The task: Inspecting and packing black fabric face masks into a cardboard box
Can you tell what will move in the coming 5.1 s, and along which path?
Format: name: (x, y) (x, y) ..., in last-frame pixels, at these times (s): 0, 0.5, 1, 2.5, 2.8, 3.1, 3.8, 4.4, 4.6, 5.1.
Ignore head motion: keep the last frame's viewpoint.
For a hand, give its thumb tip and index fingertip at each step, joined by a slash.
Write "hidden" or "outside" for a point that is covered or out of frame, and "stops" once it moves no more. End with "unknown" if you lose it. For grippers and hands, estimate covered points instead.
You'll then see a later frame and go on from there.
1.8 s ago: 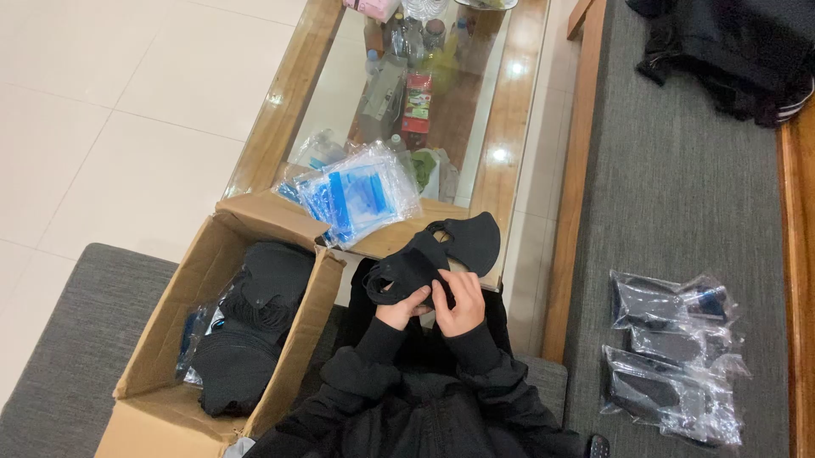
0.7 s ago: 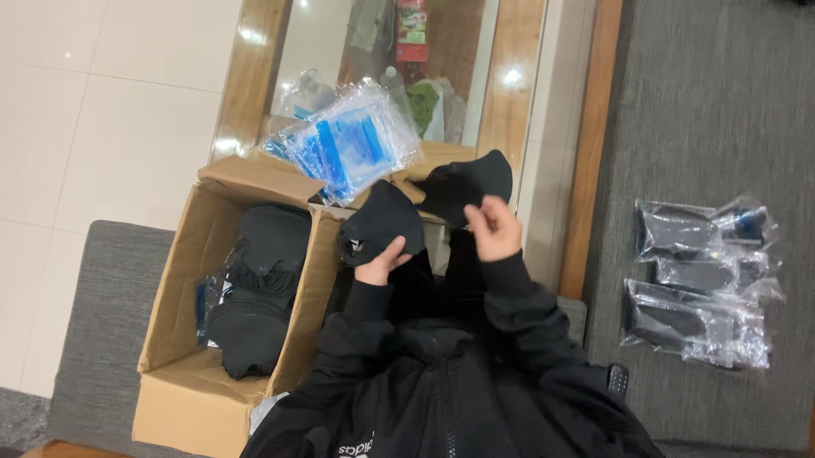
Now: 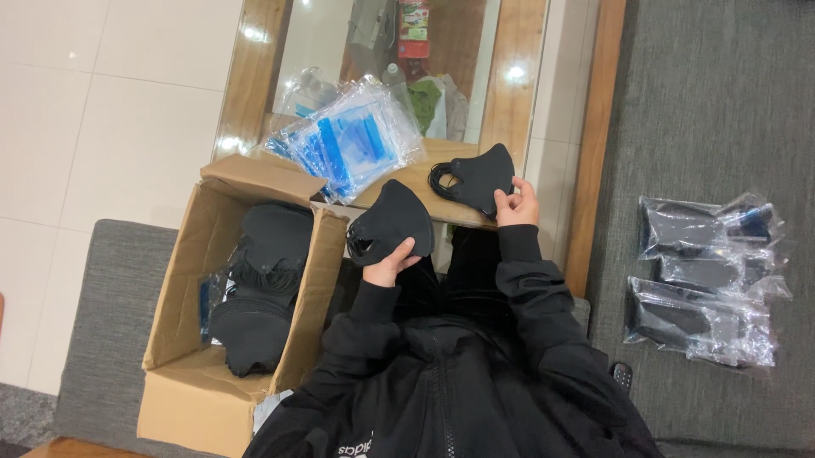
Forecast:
bunch of black face masks: (391, 226) (405, 222) (418, 225) (411, 226) (411, 225) (413, 227) (388, 221) (402, 221) (407, 219) (417, 225)
black fabric face mask: (393, 224) (408, 219) (420, 222) (416, 222) (418, 220) (420, 222) (479, 175) (478, 180) (477, 177) (482, 182)
black fabric face mask: hidden hidden hidden hidden hidden hidden (390, 218) (404, 219) (409, 216) (419, 222)
left hand: (415, 234)/(401, 229) (429, 240)/(408, 227) (445, 239)/(429, 224) (431, 234)/(420, 224) (438, 239)/(422, 225) (440, 239)/(424, 228) (407, 229)/(393, 224) (421, 231)/(405, 227) (428, 232)/(411, 224) (437, 241)/(420, 227)
right hand: (500, 191)/(511, 181) (494, 190)/(505, 176) (457, 218)/(466, 194) (444, 241)/(447, 234) (450, 239)/(449, 232) (454, 236)/(455, 231) (496, 194)/(499, 190) (499, 194)/(512, 183) (496, 194)/(514, 177) (493, 198)/(495, 185)

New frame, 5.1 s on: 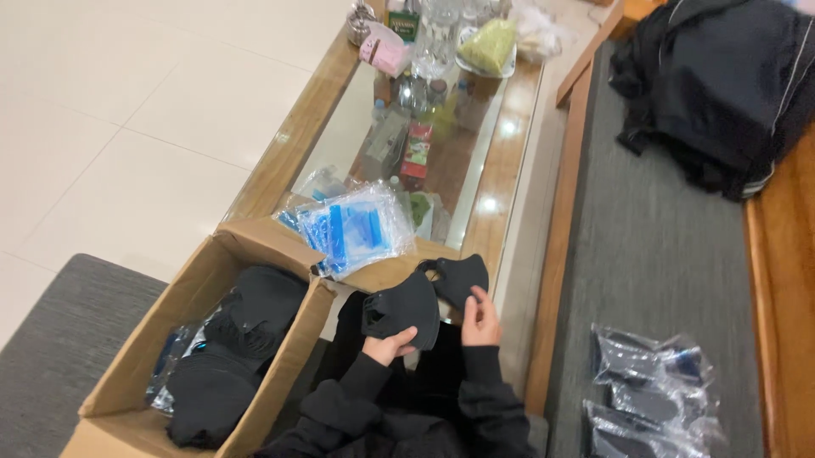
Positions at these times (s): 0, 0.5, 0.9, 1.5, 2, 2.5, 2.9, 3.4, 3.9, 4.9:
bunch of black face masks: (402, 312) (412, 326) (412, 342) (411, 360) (406, 341) (400, 329) (391, 327) (395, 328) (397, 330) (406, 333)
black fabric face mask: (405, 309) (414, 325) (414, 343) (414, 361) (411, 339) (407, 327) (462, 284) stops
black fabric face mask: hidden hidden hidden hidden hidden hidden (393, 325) (397, 326) (400, 327) (409, 330)
left hand: (420, 328)/(403, 315) (424, 343)/(415, 332) (424, 356)/(421, 342) (425, 372)/(419, 354) (422, 350)/(410, 336) (420, 344)/(409, 327) (406, 335)/(397, 329) (411, 338)/(402, 330) (412, 346)/(399, 333) (423, 348)/(414, 336)
right hand: (472, 298)/(474, 287) (438, 328)/(447, 304) (440, 336)/(450, 310) (443, 340)/(440, 327) (437, 338)/(445, 326) (435, 338)/(433, 331) (469, 303)/(469, 306) (479, 299)/(491, 289) (474, 298)/(488, 283) (428, 330)/(438, 307)

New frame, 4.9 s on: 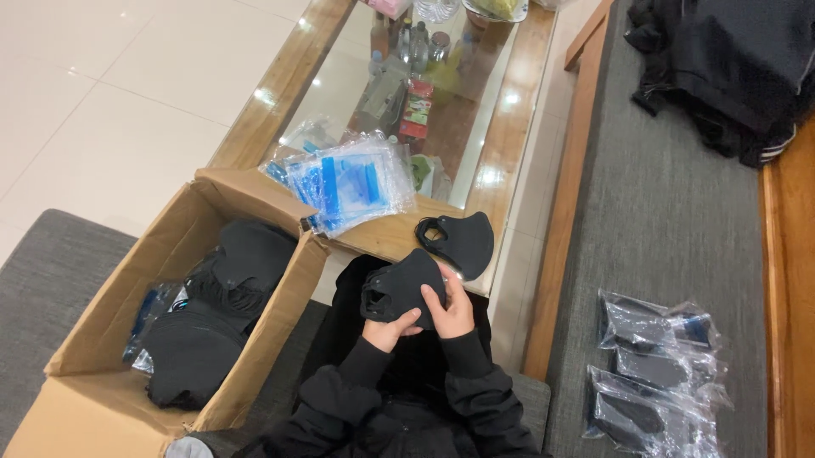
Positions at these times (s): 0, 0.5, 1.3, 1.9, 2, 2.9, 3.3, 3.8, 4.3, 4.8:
bunch of black face masks: (404, 289) (401, 290) (394, 289) (396, 289) (396, 290) (387, 286) (391, 287) stops
black fabric face mask: (406, 286) (404, 288) (397, 286) (399, 287) (399, 287) (392, 281) (400, 280) (466, 239) stops
left hand: (421, 304)/(412, 294) (414, 302)/(405, 289) (411, 301)/(398, 288) (409, 301)/(398, 290) (409, 302)/(398, 291) (404, 297)/(393, 284) (410, 300)/(398, 288) stops
right hand: (427, 286)/(438, 262) (424, 291)/(438, 262) (420, 294)/(424, 286) (437, 289)/(439, 275) (437, 291)/(435, 281) (415, 297)/(418, 289) (431, 288)/(431, 284) (480, 254)/(481, 251) (482, 251)/(489, 245) (478, 251)/(487, 242)

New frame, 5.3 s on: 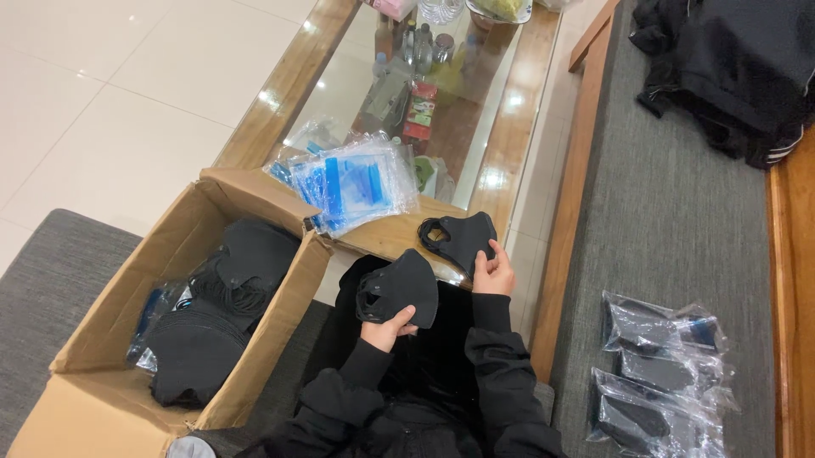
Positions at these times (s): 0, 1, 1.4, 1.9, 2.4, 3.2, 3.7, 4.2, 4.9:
black fabric face mask: (401, 288) (406, 287) (402, 286) (397, 282) (396, 283) (457, 248) (466, 241) stops
right hand: (481, 254)/(491, 242) (429, 293)/(442, 265) (430, 293)/(432, 276) (418, 299)/(420, 291) (420, 301)/(421, 290) (468, 266)/(472, 266) (486, 255)/(492, 248) (484, 254)/(500, 241) (482, 256)/(492, 243)

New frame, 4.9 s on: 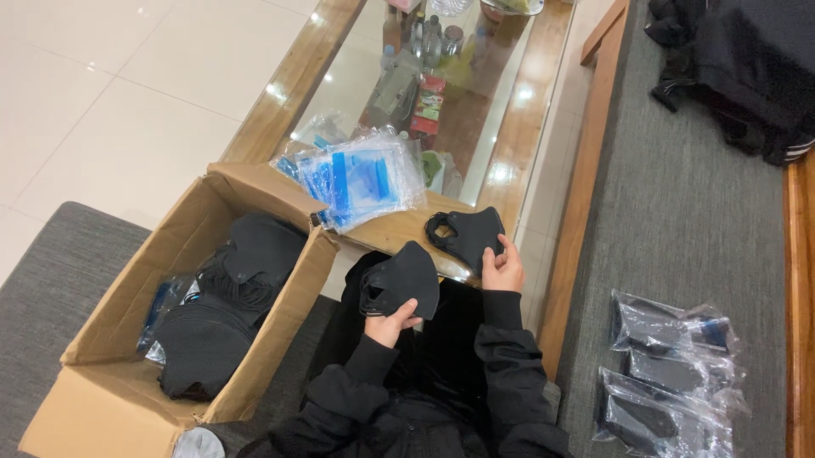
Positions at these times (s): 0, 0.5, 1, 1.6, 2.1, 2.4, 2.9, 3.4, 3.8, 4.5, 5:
black fabric face mask: (405, 280) (412, 281) (411, 283) (404, 281) (400, 278) (400, 277) (403, 277) (419, 270) (474, 231) (475, 227) (471, 233)
right hand: (488, 250)/(500, 237) (438, 288)/(449, 265) (436, 290)/(449, 265) (428, 294)/(440, 267) (425, 297)/(426, 288) (424, 298)/(428, 290) (436, 292)/(435, 289) (449, 270)/(454, 261) (490, 247)/(493, 245) (473, 243)/(490, 221) (451, 255)/(456, 231)

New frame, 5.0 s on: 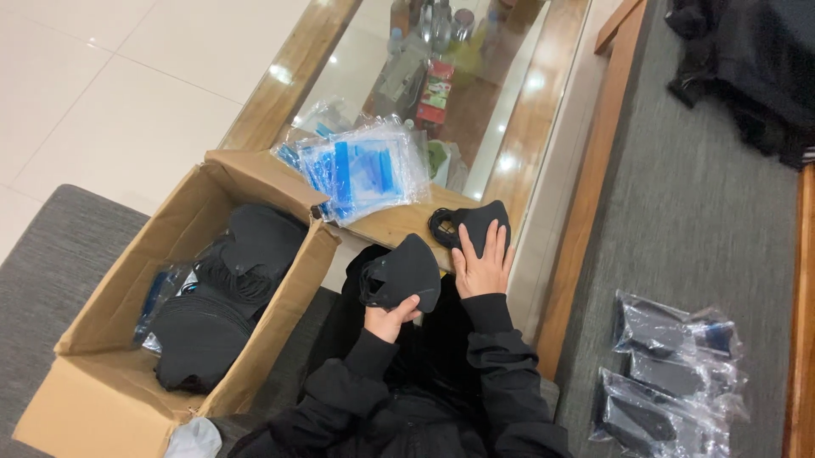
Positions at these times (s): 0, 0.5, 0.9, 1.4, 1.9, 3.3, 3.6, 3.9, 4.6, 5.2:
black fabric face mask: (405, 274) (413, 280) (412, 281) (401, 274) (403, 273) (478, 230) stops
left hand: (420, 292)/(407, 278) (425, 298)/(416, 285) (427, 298)/(415, 282) (418, 295)/(405, 279) (419, 297)/(406, 277) (417, 293)/(406, 281) (416, 294)/(404, 281) (416, 295)/(405, 281) (424, 301)/(419, 291) (425, 298)/(418, 287)
right hand: (454, 249)/(460, 225) (445, 280)/(450, 257) (436, 289)/(449, 261) (427, 293)/(430, 284) (436, 291)/(432, 283) (494, 250)/(513, 235) (492, 251)/(505, 235) (492, 251)/(505, 235) (449, 276)/(457, 258) (436, 287)/(448, 260)

